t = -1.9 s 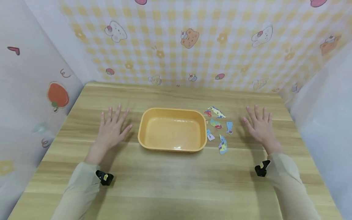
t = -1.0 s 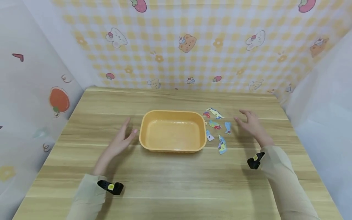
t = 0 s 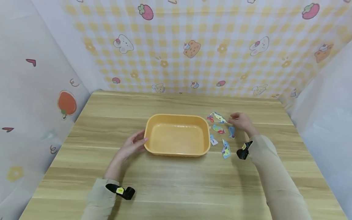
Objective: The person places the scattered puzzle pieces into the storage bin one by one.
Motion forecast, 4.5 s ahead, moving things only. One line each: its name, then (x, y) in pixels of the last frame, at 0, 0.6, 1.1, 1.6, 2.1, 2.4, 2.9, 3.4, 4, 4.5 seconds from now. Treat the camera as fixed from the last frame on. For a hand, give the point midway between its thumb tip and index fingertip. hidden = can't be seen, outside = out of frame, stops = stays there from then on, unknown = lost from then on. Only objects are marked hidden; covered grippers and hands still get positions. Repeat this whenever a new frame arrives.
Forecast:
long yellow and blue puzzle piece: (219, 117) (219, 117) (218, 117) (218, 116) (218, 116) (220, 116) (223, 116) (222, 114) (217, 113) (210, 112)
right hand: (228, 118) (224, 118) (220, 120) (221, 121) (222, 118) (223, 117) (226, 117) (225, 115) (220, 116) (213, 113)

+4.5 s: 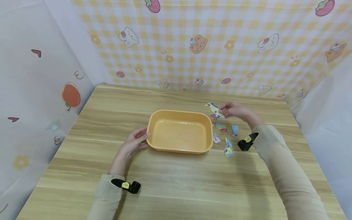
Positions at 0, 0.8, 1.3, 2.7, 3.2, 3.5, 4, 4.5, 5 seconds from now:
long yellow and blue puzzle piece: (215, 110) (200, 114) (191, 121) (189, 126) stops
right hand: (217, 111) (203, 114) (195, 119) (193, 122) (197, 113) (203, 110) (212, 112) (216, 114) (214, 117)

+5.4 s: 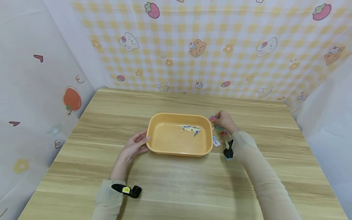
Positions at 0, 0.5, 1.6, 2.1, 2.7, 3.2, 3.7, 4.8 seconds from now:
small red and purple puzzle piece: (213, 119) (213, 119) (217, 114) (209, 113) (201, 115) (191, 119) (184, 122) (174, 129)
right hand: (213, 120) (213, 119) (218, 115) (211, 114) (202, 115) (192, 118) (183, 121) (174, 128)

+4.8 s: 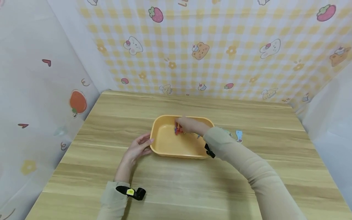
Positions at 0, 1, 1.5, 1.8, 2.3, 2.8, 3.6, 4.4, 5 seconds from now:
green and red puzzle piece: (225, 132) (225, 132) (225, 132) (225, 132) (225, 132) (225, 132) (225, 132) (225, 130) (223, 124)
right hand: (177, 129) (177, 125) (190, 116) (201, 115) (217, 122) (223, 130) (227, 132) (228, 129) (225, 123)

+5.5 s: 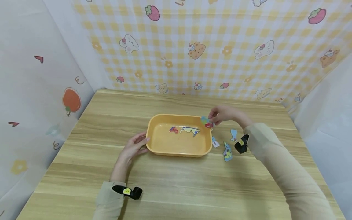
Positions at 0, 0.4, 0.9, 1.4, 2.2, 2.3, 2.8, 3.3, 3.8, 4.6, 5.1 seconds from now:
green and red puzzle piece: (207, 122) (196, 123) (181, 127) (172, 129) (164, 131) stops
right hand: (209, 121) (197, 122) (182, 126) (174, 128) (165, 132) (164, 132) (162, 132) (171, 124) (188, 121) (204, 118) (216, 120)

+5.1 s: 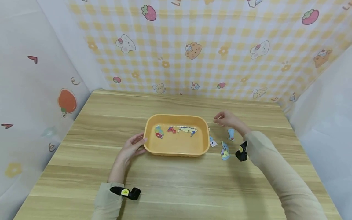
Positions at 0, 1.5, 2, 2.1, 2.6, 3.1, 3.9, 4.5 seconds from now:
light blue puzzle piece: (231, 134) (231, 134) (231, 133) (231, 133) (230, 132) (229, 126) (214, 117) (201, 120)
right hand: (213, 120) (231, 131) (230, 132) (229, 132) (230, 129) (229, 122) (216, 114) (203, 118)

